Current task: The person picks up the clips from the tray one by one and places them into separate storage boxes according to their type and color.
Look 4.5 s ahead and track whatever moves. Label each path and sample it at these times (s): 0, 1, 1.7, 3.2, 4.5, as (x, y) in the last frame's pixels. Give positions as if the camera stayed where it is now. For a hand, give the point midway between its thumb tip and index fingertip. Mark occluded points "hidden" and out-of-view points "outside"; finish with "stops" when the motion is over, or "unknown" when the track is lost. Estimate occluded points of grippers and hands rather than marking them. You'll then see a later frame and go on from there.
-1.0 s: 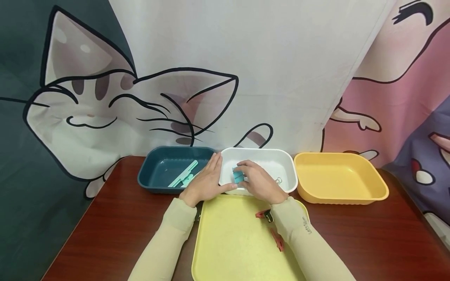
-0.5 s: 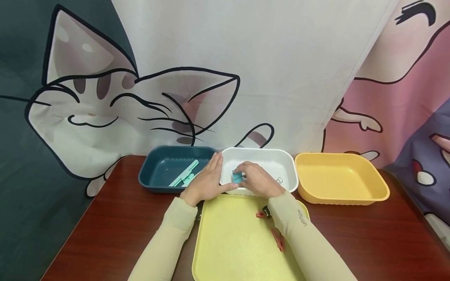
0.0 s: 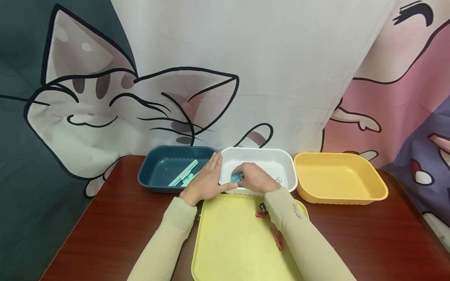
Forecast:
right hand: (233, 180) (234, 178) (246, 178) (296, 215) (298, 232)

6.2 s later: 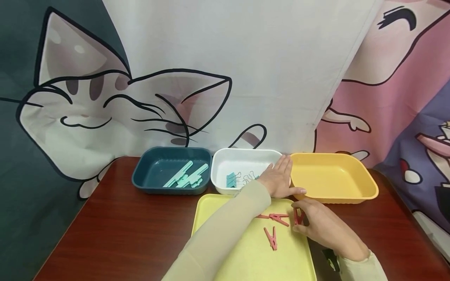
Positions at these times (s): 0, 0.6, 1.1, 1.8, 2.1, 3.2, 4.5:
pink clothespin: (297, 216) (301, 212) (308, 199) (311, 183) (313, 179) (305, 185) (301, 184)
right hand: (292, 220) (296, 214) (305, 200) (309, 184) (311, 180) (303, 185) (300, 184)

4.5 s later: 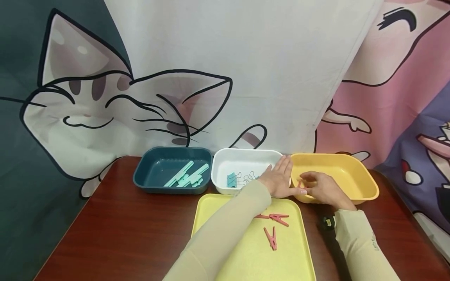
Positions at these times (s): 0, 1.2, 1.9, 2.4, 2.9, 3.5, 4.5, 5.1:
right hand: (300, 185) (308, 178) (308, 186) (304, 190) (294, 201) (285, 219) (280, 221) (278, 219)

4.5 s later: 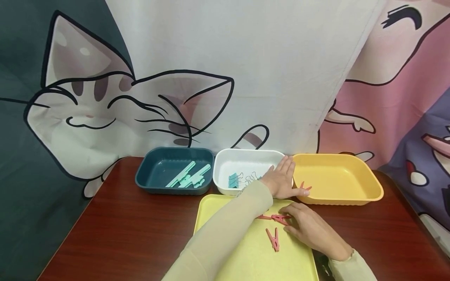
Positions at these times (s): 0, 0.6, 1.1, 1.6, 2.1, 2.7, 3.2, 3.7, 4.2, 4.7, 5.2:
pink clothespin: (281, 219) (279, 218) (282, 220) (284, 220) (292, 216) (299, 210) (307, 202) (314, 193) (319, 188) (320, 183) (322, 182)
right hand: (283, 222) (280, 220) (283, 222) (286, 223) (294, 218) (301, 212) (310, 204) (318, 197) (322, 192) (324, 186) (326, 185)

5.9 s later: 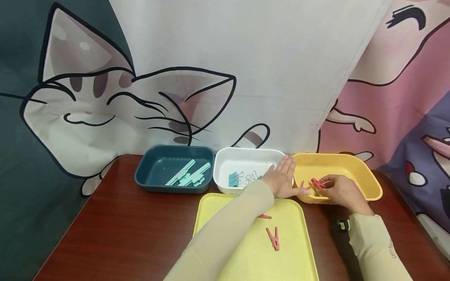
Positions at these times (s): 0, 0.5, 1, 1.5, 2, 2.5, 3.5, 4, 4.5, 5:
right hand: (319, 190) (320, 192) (319, 193) (319, 192) (320, 190) (324, 182) (319, 189) (304, 201) (289, 215) (278, 226)

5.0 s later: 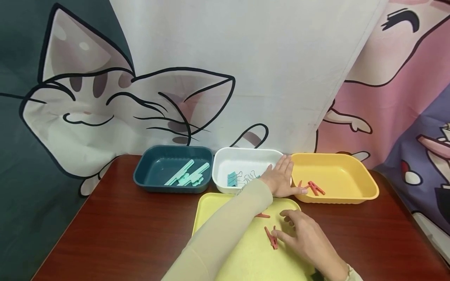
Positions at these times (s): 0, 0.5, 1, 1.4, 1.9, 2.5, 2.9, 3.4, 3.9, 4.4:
pink clothespin: (272, 238) (272, 238) (272, 238) (272, 237) (272, 236) (273, 236) (275, 234) (279, 230) (283, 225) (291, 219)
right hand: (276, 225) (274, 233) (271, 237) (271, 238) (271, 239) (270, 235) (272, 233) (277, 230) (283, 227) (289, 220)

